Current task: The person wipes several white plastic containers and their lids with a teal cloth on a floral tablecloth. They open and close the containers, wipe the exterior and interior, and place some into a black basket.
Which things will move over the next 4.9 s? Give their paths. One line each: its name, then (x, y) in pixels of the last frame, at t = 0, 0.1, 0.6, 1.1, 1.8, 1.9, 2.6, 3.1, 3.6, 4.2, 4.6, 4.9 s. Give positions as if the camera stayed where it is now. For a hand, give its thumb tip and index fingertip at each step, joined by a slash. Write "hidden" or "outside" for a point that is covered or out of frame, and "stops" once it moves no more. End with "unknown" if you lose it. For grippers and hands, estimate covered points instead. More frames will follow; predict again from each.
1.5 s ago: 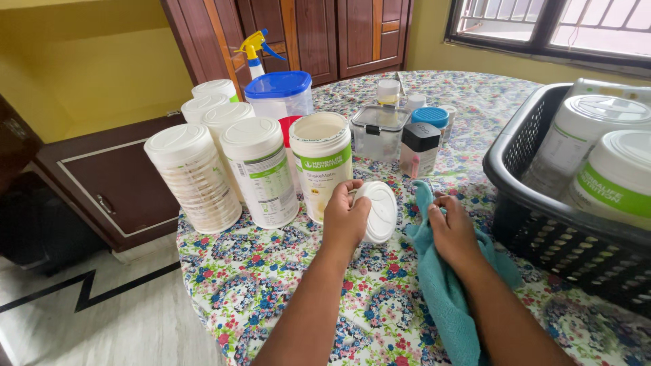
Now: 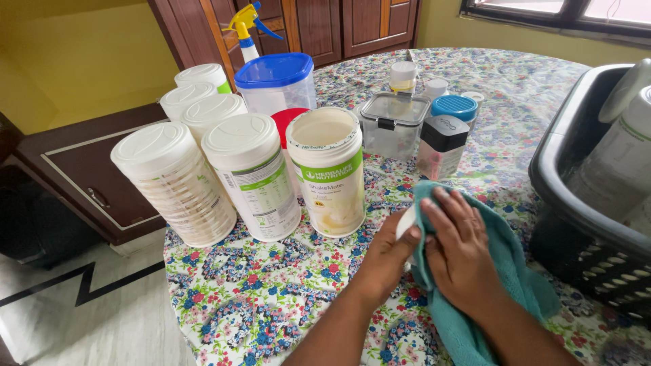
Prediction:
teal cloth: (483, 269) (480, 273) (480, 295) (477, 297) (478, 305) (477, 304) (480, 303) (480, 299) (481, 301) (482, 302) (477, 307) (478, 313)
white round lid: (408, 226) (411, 228) (409, 252) (410, 253) (414, 251) (401, 256) (411, 248) (398, 258) (407, 249) (422, 242) (394, 226) (386, 242)
left hand: (412, 225)/(416, 207) (421, 234)/(424, 212) (410, 235)/(424, 224) (404, 235)/(421, 219) (404, 233)/(419, 223) (399, 228)/(417, 219) (396, 242)/(416, 229) (391, 235)/(409, 221) (396, 226)/(411, 231) (406, 237)/(423, 224) (353, 216)/(369, 207) (348, 216)/(379, 210)
right hand: (433, 240)/(434, 203) (436, 242)/(427, 209) (438, 243)/(429, 217) (438, 243)/(425, 221) (442, 241)/(435, 207) (432, 255)/(421, 223) (440, 240)/(438, 207) (434, 262)/(418, 235) (439, 249)/(426, 218) (453, 239)/(447, 205) (439, 246)/(439, 222) (432, 259)/(424, 240)

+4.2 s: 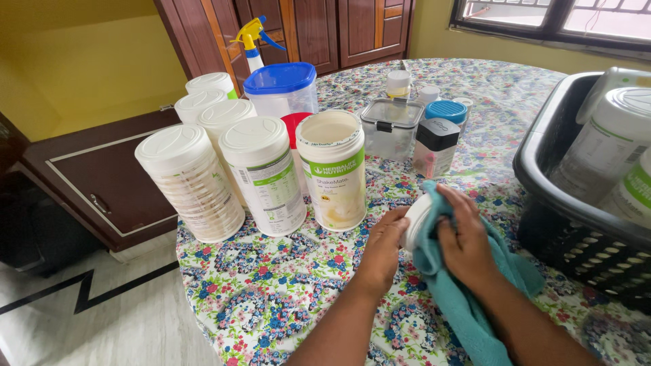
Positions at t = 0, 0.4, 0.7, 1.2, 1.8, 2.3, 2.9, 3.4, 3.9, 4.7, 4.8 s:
teal cloth: (470, 274) (466, 279) (467, 282) (468, 282) (467, 281) (467, 285) (463, 290) (463, 289) (466, 289) (467, 281) (467, 280)
white round lid: (417, 222) (392, 208) (385, 221) (404, 213) (396, 215) (398, 223) (402, 223) (408, 222) (407, 218) (393, 230) (395, 229)
left hand: (402, 220)/(417, 210) (354, 203)/(369, 196) (351, 202)/(378, 198) (419, 217)/(381, 181) (376, 198)/(379, 184) (370, 196)/(396, 197) (379, 200)/(402, 208) (387, 209)/(400, 207) (420, 223)/(381, 196) (375, 206)/(402, 195) (379, 206)/(403, 193)
right hand: (444, 220)/(439, 191) (432, 228)/(431, 206) (426, 237)/(419, 221) (436, 225)/(430, 214) (433, 236)/(423, 224) (426, 238)/(420, 233) (436, 234)/(425, 229) (442, 227)/(430, 222) (440, 229)/(429, 224) (392, 252)/(388, 216) (397, 248)/(393, 211)

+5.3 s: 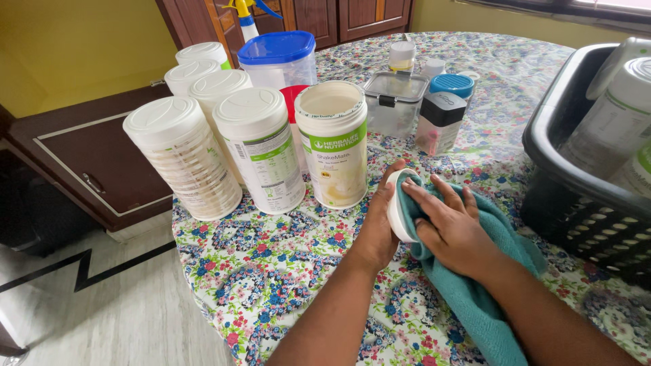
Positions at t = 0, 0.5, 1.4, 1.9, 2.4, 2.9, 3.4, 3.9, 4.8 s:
teal cloth: (473, 261) (472, 259) (472, 263) (484, 250) (503, 236) (481, 244) stops
white round lid: (403, 205) (405, 204) (400, 203) (398, 175) (350, 85) (346, 96) (349, 99) (348, 134) (357, 193)
white ShakeMate container with green band: (335, 147) (335, 147) (335, 147) (335, 147) (335, 147) (335, 147) (343, 164) (418, 142) (418, 166)
left hand: (387, 184)/(403, 164) (391, 182)/(407, 160) (404, 203)/(396, 161) (419, 191)/(396, 133) (394, 93)/(362, 63) (373, 117)/(358, 66) (382, 120)/(361, 73) (365, 144)/(360, 91) (372, 190)/(364, 154)
right hand: (419, 226)/(405, 191) (409, 228)/(410, 188) (397, 242)/(397, 208) (437, 215)/(450, 188) (441, 211)/(456, 174) (412, 252)/(402, 224) (423, 236)/(415, 221) (455, 190)/(493, 147) (454, 184)/(478, 156)

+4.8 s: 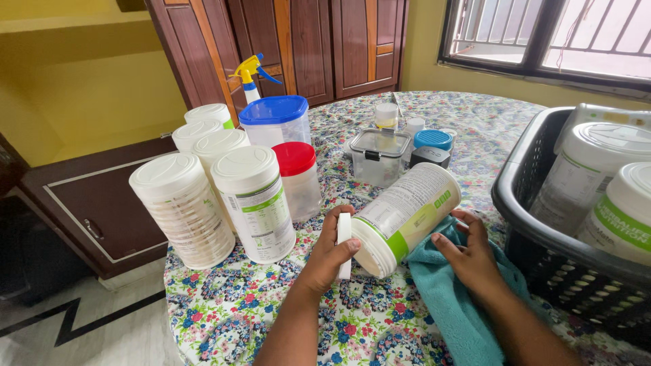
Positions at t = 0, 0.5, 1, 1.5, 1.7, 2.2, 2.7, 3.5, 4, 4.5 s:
white round lid: (344, 246) (351, 252) (346, 253) (336, 239) (333, 238) (312, 237) (318, 235) (319, 237) (312, 234) (334, 235)
white ShakeMate container with green band: (405, 218) (414, 223) (412, 227) (414, 228) (411, 232) (394, 240) (392, 240) (393, 242) (395, 241) (409, 239)
left hand: (357, 244)/(351, 208) (357, 248)/(366, 216) (351, 248)/(362, 217) (327, 213)/(338, 198) (328, 215)/(333, 199) (305, 210)/(322, 195) (305, 206)/(319, 199) (309, 215)/(322, 201) (301, 209)/(323, 209) (329, 220)/(334, 192)
right hand: (437, 237)/(458, 210) (458, 229)/(484, 197) (444, 236)/(496, 190) (443, 239)/(473, 217) (459, 232)/(469, 218) (432, 281)/(461, 204) (431, 263)/(447, 209) (438, 255)/(445, 213) (440, 263)/(454, 210) (458, 238)/(446, 222)

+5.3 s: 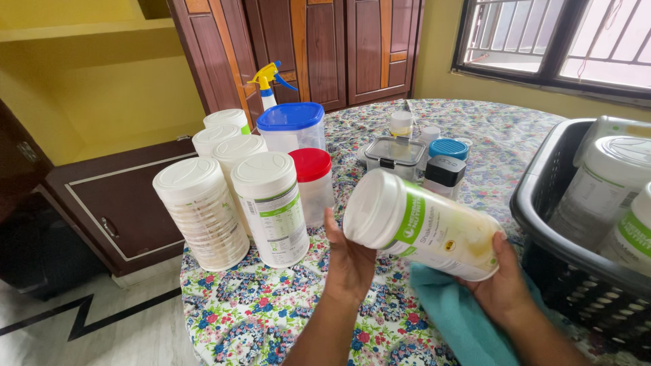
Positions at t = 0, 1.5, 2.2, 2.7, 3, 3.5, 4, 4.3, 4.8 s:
white round lid: (368, 207) (457, 249) (450, 254) (445, 250) (447, 254) (442, 247) (452, 248) (448, 249) (454, 250)
white ShakeMate container with green band: (432, 229) (387, 237) (390, 240) (387, 237) (388, 239) (384, 235) (389, 236) stops
left hand: (332, 240)/(334, 205) (388, 276)/(393, 213) (390, 278)/(403, 220) (390, 278)/(396, 215) (389, 278)/(401, 219) (385, 274)/(392, 214) (390, 274)/(395, 214) (393, 280)/(397, 216) (396, 280)/(399, 217)
right hand: (501, 232)/(463, 224) (457, 292)/(467, 210) (435, 287)/(460, 215) (452, 290)/(447, 227) (439, 288)/(467, 215) (448, 287)/(450, 226) (451, 293)/(460, 216) (447, 295)/(457, 217) (439, 279)/(465, 211)

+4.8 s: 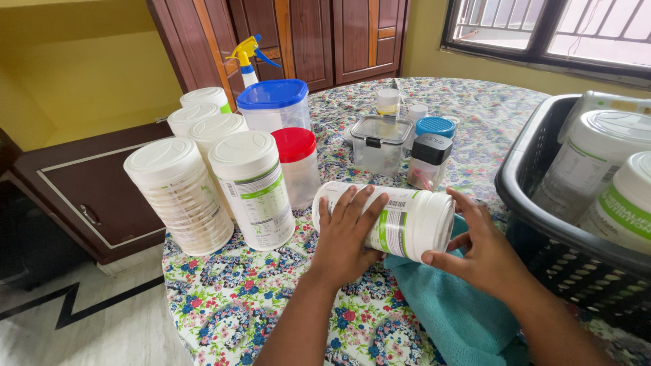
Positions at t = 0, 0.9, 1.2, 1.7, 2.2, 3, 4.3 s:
white round lid: (437, 228) (440, 223) (439, 231) (453, 224) (447, 230) (463, 236) outside
white ShakeMate container with green band: (376, 218) (382, 212) (378, 220) (386, 209) (382, 219) (396, 208) outside
left hand: (380, 259)/(383, 196) (367, 212)/(314, 173) (331, 196)/(325, 194) (318, 188)/(321, 185) (331, 196)/(327, 194) (341, 216)/(336, 189) (399, 239)/(387, 225)
right hand: (422, 257)/(449, 188) (427, 260)/(452, 188) (435, 270)/(453, 196) (456, 248)/(470, 193) (448, 247)/(456, 194) (443, 282)/(494, 193) outside

